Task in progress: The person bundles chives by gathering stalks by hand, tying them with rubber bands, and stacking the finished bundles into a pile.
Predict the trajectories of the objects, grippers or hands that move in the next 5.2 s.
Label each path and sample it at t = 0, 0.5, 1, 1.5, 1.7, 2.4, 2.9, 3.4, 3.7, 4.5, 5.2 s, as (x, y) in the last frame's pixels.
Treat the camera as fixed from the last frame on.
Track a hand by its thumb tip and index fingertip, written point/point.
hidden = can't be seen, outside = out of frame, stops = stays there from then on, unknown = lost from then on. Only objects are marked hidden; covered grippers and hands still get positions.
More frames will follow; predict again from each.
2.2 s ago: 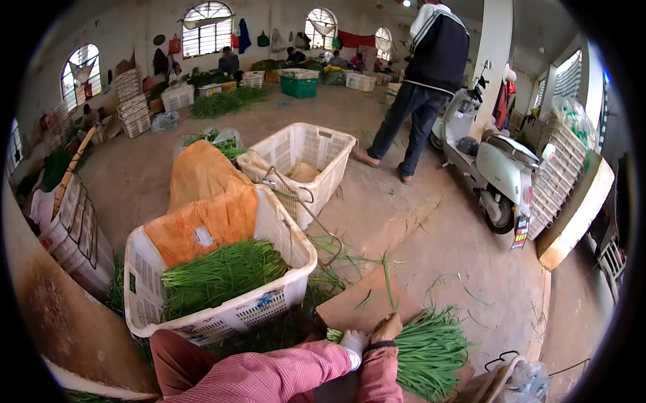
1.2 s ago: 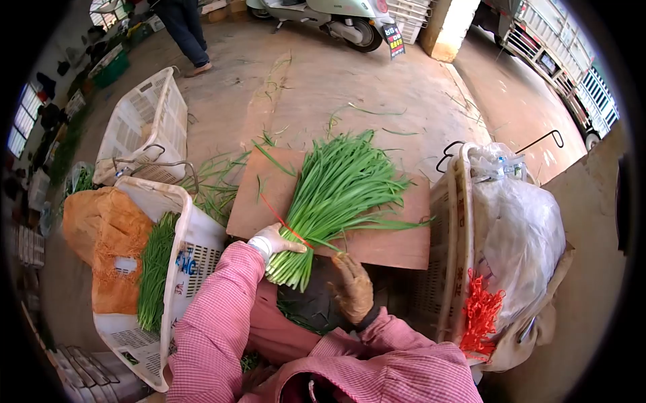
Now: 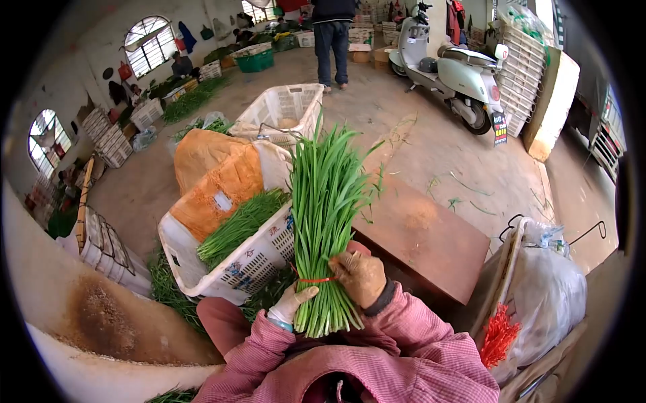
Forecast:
chive bundle tied with red band: (325, 227) (285, 236) (269, 244) (264, 241) (263, 239) (272, 242) (270, 242) (271, 253) (229, 253) (221, 349) (233, 349)
left hand: (315, 289)/(322, 277) (281, 300)/(298, 284) (274, 309)/(285, 289) (278, 305)/(281, 287) (277, 304)/(279, 285) (281, 300)/(287, 286) (294, 300)/(282, 284) (263, 298)/(275, 288) (153, 269)/(168, 244) (207, 377)/(218, 350) (221, 384)/(236, 361)
right hand: (334, 272)/(337, 267) (333, 285)/(331, 267) (289, 336)/(289, 334) (280, 273)/(287, 268) (286, 275)/(289, 271) (292, 280)/(295, 264) (287, 294)/(293, 292) (297, 282)/(272, 276) (234, 257)/(233, 215) (241, 263)/(221, 272) (254, 310)/(251, 298)

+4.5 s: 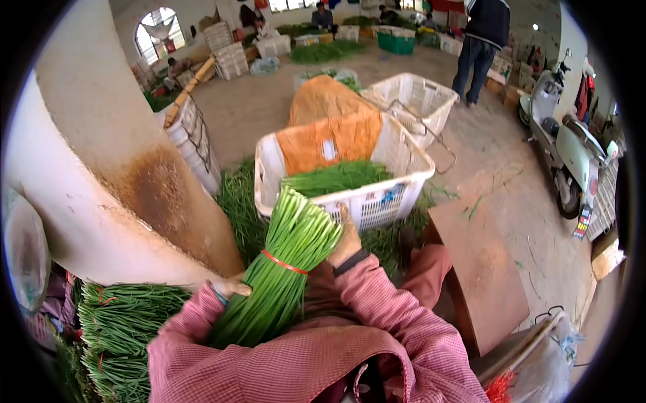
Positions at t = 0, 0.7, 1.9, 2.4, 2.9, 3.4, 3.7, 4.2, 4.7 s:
chive bundle tied with red band: (278, 272) (286, 278) (289, 276) (292, 275) (295, 276) (301, 277) (287, 272) (275, 256) (286, 267)
left hand: (247, 290)/(271, 272) (254, 304)/(279, 291) (257, 306)/(278, 289) (261, 304)/(282, 283) (272, 310)/(285, 281) (279, 316)/(287, 282) (271, 305)/(279, 273) (262, 282)/(267, 244) (289, 278)/(286, 241)
right hand: (344, 204)/(320, 203) (337, 251)/(339, 239) (412, 205)/(422, 184) (361, 238)/(354, 235) (342, 240)/(344, 231) (359, 194)/(365, 185) (357, 259)/(355, 236) (366, 188)/(348, 185) (321, 237)/(315, 220)

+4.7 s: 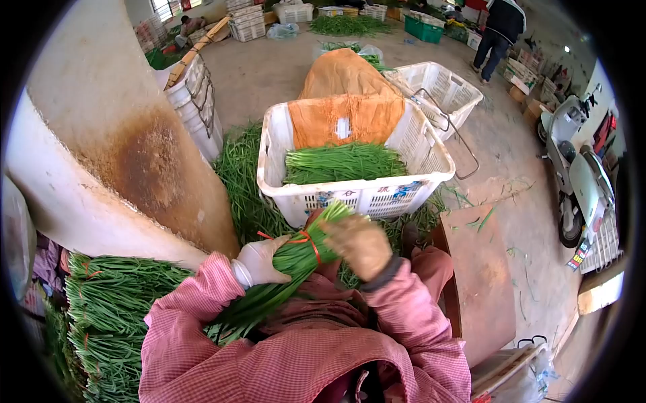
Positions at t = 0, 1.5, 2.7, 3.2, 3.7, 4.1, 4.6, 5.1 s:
chive bundle tied with red band: (288, 267) (290, 248) (311, 252) (313, 251) (315, 252) (314, 253) (316, 252) (320, 250)
left hand: (290, 278)/(289, 235) (306, 246)/(298, 231) (310, 279)/(291, 238) (313, 282)/(291, 244) (313, 281)/(296, 237) (314, 280)/(302, 234) stops
right hand: (333, 241)/(329, 220) (275, 244)/(276, 246) (428, 229)/(440, 220) unknown

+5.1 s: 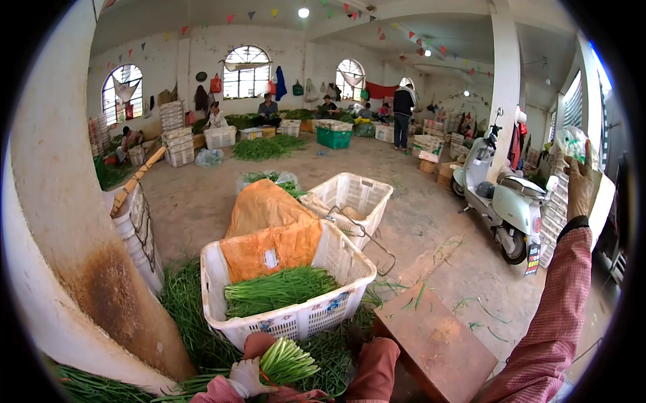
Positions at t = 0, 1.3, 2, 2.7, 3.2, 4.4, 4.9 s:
chive bundle tied with red band: (273, 367) (262, 368) (263, 369) (214, 299) (224, 332) (145, 289) (267, 394)
left hand: (279, 392)/(256, 360) (267, 386)/(255, 355) (266, 387)/(256, 357) (167, 274)/(207, 235) (155, 296)/(188, 266) (115, 264)/(146, 253) (254, 397)/(265, 389)
right hand: (573, 158)/(584, 140) (302, 361)/(306, 355) (306, 368)/(307, 361) (292, 316)/(309, 261) (381, 360)/(374, 363) (272, 376)/(277, 326) (291, 377)/(277, 367)

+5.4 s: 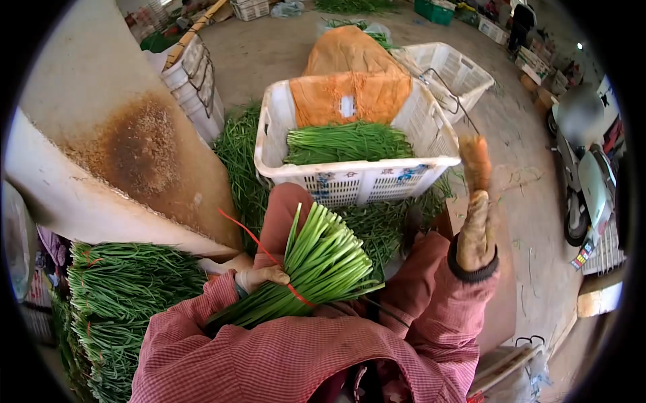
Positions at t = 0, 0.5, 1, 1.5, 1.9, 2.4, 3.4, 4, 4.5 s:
chive bundle tied with red band: (301, 280) (312, 286) (309, 249) (304, 201) (220, 224) (95, 333) (79, 352) stops
left hand: (290, 282)/(310, 270) (306, 292)/(322, 281) (286, 246)/(307, 236) (290, 356)/(216, 276) (199, 357)/(155, 316) unknown
right hand: (493, 192)/(478, 145) (398, 214)/(401, 200) (368, 287)/(369, 245) (278, 269)/(274, 209) (205, 303)/(184, 237) (178, 282)/(166, 246) (232, 283)/(223, 275) (207, 249)/(198, 234) (236, 203)/(227, 188)

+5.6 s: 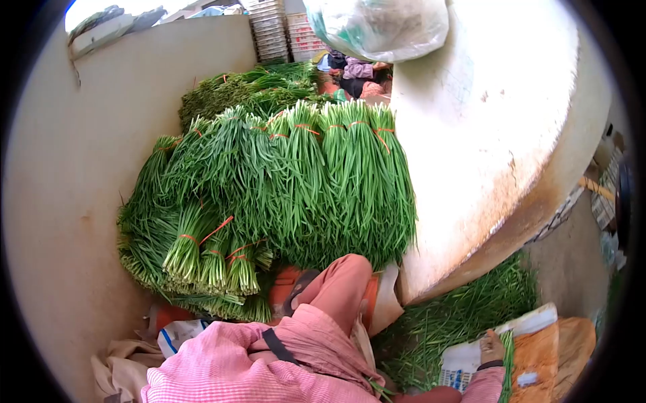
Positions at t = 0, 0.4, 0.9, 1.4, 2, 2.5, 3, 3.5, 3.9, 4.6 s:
chive bundle tied with red band: (278, 101) (278, 101) (278, 101) (278, 101) (256, 127) (249, 69) (206, 108) (217, 51) (229, 41) (255, 75)
left hand: (291, 322)/(286, 316) (256, 157)/(249, 149) (245, 115)/(223, 106) (243, 140)/(221, 129) (245, 142)/(222, 130) (244, 140)/(222, 128) (188, 127)/(206, 134) (219, 72)/(215, 78) (115, 89)/(113, 102) (145, 86)/(151, 75)
right hand: (491, 331)/(492, 333) (405, 291)/(405, 279) (306, 155)/(308, 156) (271, 110)/(283, 101) (265, 130)/(271, 129) (258, 55)/(264, 53) (222, 95)/(200, 89) (220, 25)/(235, 26) (228, 30)/(239, 35) (262, 57)/(275, 65)

